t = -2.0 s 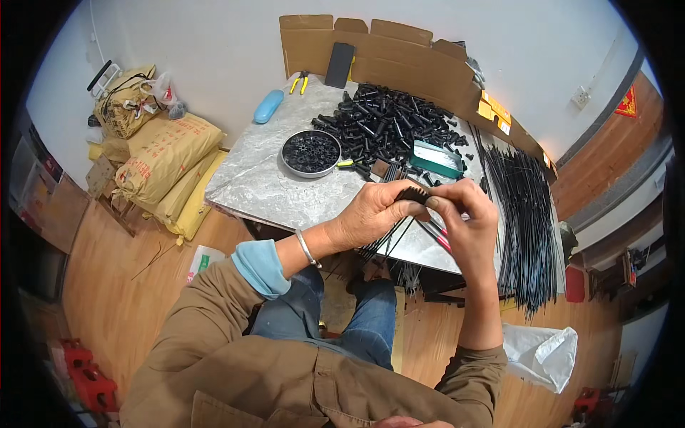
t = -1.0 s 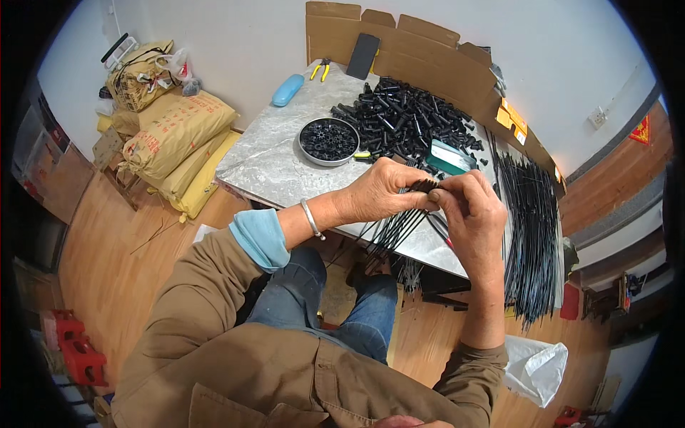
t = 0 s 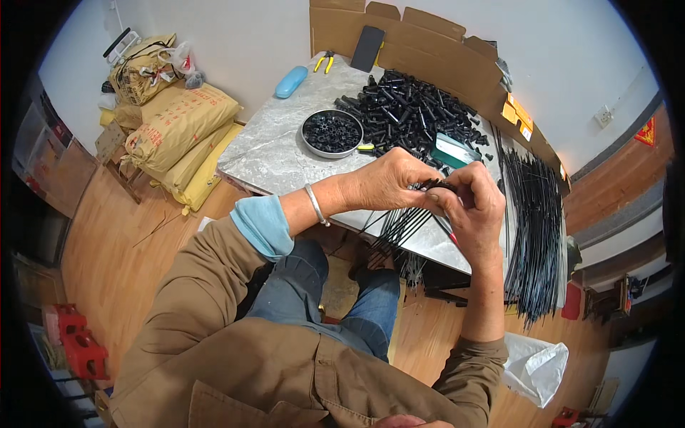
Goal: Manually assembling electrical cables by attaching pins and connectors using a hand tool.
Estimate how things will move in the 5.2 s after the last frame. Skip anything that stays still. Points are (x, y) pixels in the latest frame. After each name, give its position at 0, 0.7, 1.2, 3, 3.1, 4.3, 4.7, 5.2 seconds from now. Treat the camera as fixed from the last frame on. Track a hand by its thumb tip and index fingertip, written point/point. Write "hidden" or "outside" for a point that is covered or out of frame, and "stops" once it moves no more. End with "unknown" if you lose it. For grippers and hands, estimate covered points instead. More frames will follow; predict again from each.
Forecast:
thin silver wire: hidden hidden hidden hidden hidden (446, 244) (449, 236) (449, 229)
left hand: (436, 212)/(440, 189) (432, 197)/(431, 174) (430, 212)/(432, 195) (387, 257)/(411, 210) stops
right hand: (431, 190)/(454, 187) (428, 175)/(447, 173) (416, 174)/(439, 168) (448, 171)/(447, 169) (445, 173)/(444, 170) (440, 170)/(438, 169) (438, 173)/(437, 173) (435, 168)/(437, 165)

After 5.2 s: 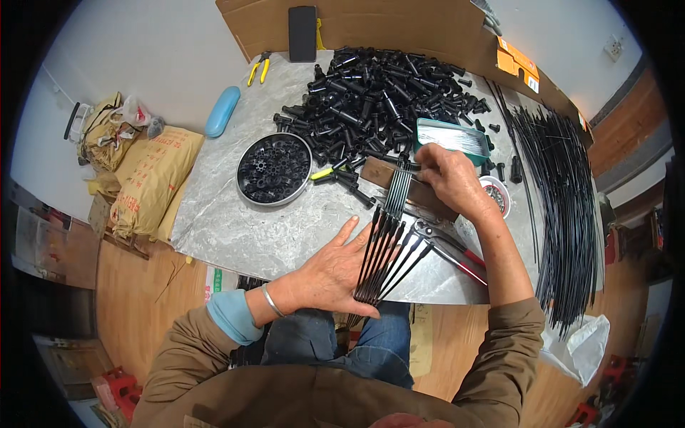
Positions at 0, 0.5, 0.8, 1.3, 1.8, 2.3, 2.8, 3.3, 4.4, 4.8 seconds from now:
bundle of black metal ribs: (381, 255) (382, 254) (383, 256) (382, 253) (384, 252) (388, 265) (388, 279) hidden hidden (391, 271)
thin silver wire: (455, 262) (457, 262) (458, 269) (460, 268) (459, 256) (464, 297) (472, 308) hidden hidden (475, 290)
right hand: (425, 172)/(427, 167) (426, 173)/(424, 159) (440, 180)/(439, 176) (433, 176)/(430, 170) (422, 169)/(424, 167) (448, 140)/(451, 138) (439, 182)/(435, 176) (441, 182)/(435, 175) (437, 178)/(430, 173) (434, 177)/(431, 171)

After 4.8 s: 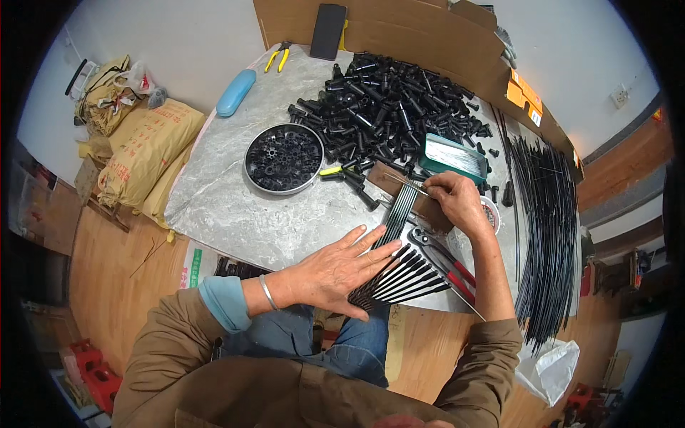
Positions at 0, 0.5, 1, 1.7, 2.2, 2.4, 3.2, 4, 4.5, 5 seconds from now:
bundle of black metal ribs: (385, 273) (386, 274) (385, 277) (394, 270) (407, 247) (257, 266) (287, 380) (335, 298) (356, 325) (336, 368)
thin silver wire: (462, 299) (462, 297) (464, 292) (466, 278) hidden hidden hidden hidden (383, 332) (377, 326)
thin silver wire: (407, 184) (407, 184) (406, 184) (409, 181) (339, 303) (280, 388) hidden hidden (379, 336) (371, 328)
left hand: (364, 317)/(396, 259) (364, 318)/(395, 260) (365, 318)/(396, 260) (365, 316)/(399, 256) (376, 307)/(411, 260) (203, 165)/(280, 86) (321, 374)/(317, 377) (331, 332)/(339, 334) (365, 344)/(369, 340) (355, 333)/(367, 338)
right hand: (434, 190)/(431, 184) (430, 185)/(430, 181) (442, 187)/(442, 182) (431, 182)/(434, 169) (403, 224)/(396, 196) (315, 338)/(295, 316) (318, 384)/(315, 367) (316, 359)/(320, 353) (329, 375)/(330, 366) outside

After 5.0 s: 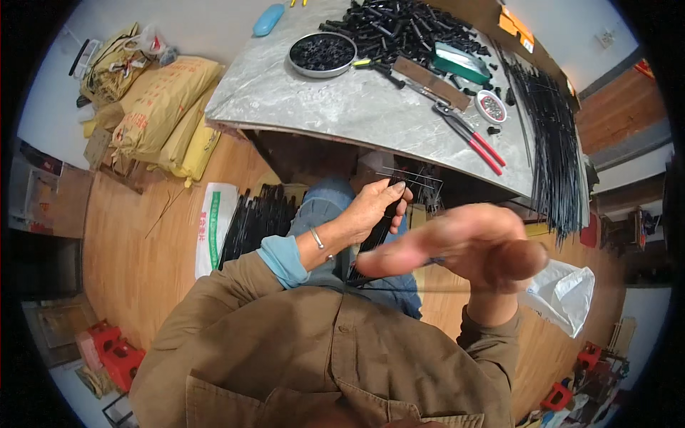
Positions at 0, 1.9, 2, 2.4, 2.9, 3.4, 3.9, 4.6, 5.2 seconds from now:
bundle of black metal ribs: (380, 230) (382, 236) (383, 233) (389, 221) (386, 212) (388, 218) (375, 222) (362, 237) (367, 230)
black plastic tubular runner: hidden hidden hidden hidden hidden (399, 28) (351, 132) (351, 151) (353, 149)
thin silver wire: (409, 181) (412, 194) (414, 195) (405, 188) (402, 186) (401, 182) stops
left hand: (396, 181)/(406, 194) (393, 207)/(405, 187) (392, 197)/(402, 170) (375, 31)/(381, 29) (388, 17)/(383, 13) (406, 40)/(401, 34) (375, 129)/(376, 134) (370, 149)/(375, 152) (376, 151)/(378, 149)
right hand: (558, 216)/(434, 174) (374, 216)/(365, 205) (379, 214)/(368, 204) (387, 197)/(372, 194) (386, 194)/(374, 191) (394, 188)/(380, 187) (385, 186)/(373, 185) (380, 192)/(368, 199) (376, 194)/(365, 191)

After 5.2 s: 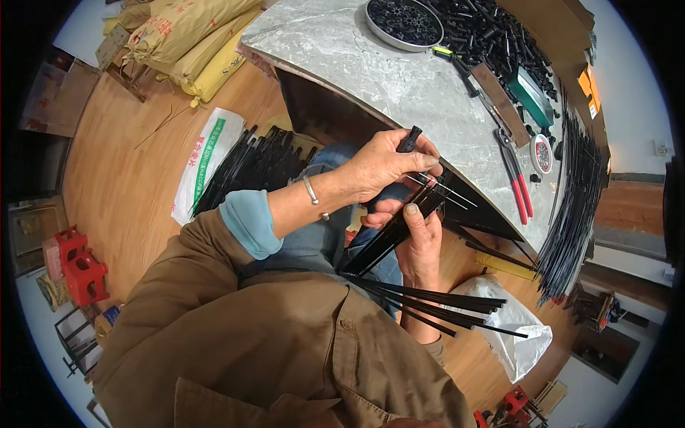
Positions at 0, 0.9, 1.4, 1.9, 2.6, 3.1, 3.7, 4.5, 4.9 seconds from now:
black plastic tubular runner: (409, 143) (409, 140) (409, 138) (413, 138) (410, 135) (412, 138) (411, 136) (392, 157) (391, 160)
thin silver wire: (454, 194) (453, 192) (452, 189) (451, 188) (450, 188) (452, 189) (451, 188) (445, 187) (438, 179)
thin silver wire: (443, 197) (444, 194) (444, 192) (443, 191) (443, 192) (444, 192) (440, 192) (439, 192) (433, 184)
left hand: (434, 159)/(434, 155) (434, 156)/(434, 152) (435, 156)/(434, 152) (439, 158)/(433, 152) (438, 155)/(431, 150) (438, 159)/(431, 155) (439, 157)/(434, 156) (416, 181)/(414, 168) (413, 178)/(414, 167)
right hand: (415, 205)/(401, 192) (418, 203)/(405, 188) (419, 201)/(400, 195) (418, 199)/(402, 188) (417, 200)/(401, 189) (417, 199)/(401, 190) (409, 196)/(404, 192) stops

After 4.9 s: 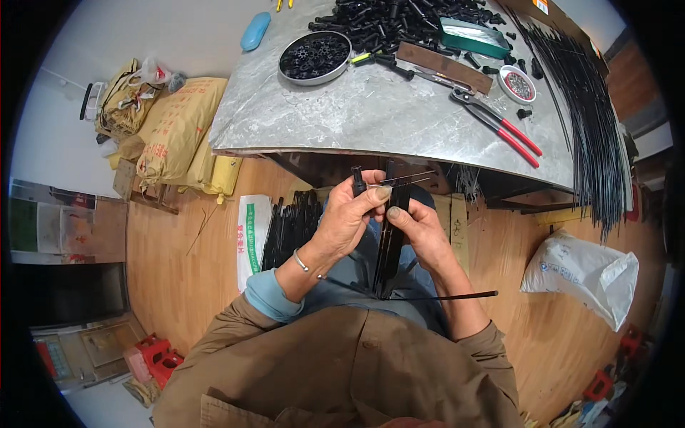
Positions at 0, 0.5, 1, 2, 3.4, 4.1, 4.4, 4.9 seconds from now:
bundle of black metal ribs: (390, 244) (388, 247) (389, 248) (384, 259) (384, 251) (389, 254) (393, 253) (395, 256)
black plastic tubular runner: (359, 183) (360, 184) (360, 188) (396, 156) (387, 164) (396, 167) (401, 166) (405, 168)
thin silver wire: (413, 175) (408, 177) (419, 180) (412, 180) (420, 179) (422, 181) (422, 182) (432, 188)
thin silver wire: (411, 183) (405, 184) (422, 188) (417, 187) (421, 190) (425, 190) (426, 191) (434, 198)
left hand: (384, 189)/(386, 177) (383, 193)/(387, 181) (384, 194)/(387, 193) (393, 152)/(412, 144) (391, 200)/(394, 178) (393, 204)/(403, 181) stops
right hand: (390, 210)/(382, 210) (389, 215)/(378, 220) (381, 212)/(384, 194) (392, 201)/(389, 194) (389, 205)/(389, 201) (397, 214)/(379, 212) (393, 216)/(390, 206) (393, 221)/(395, 222)

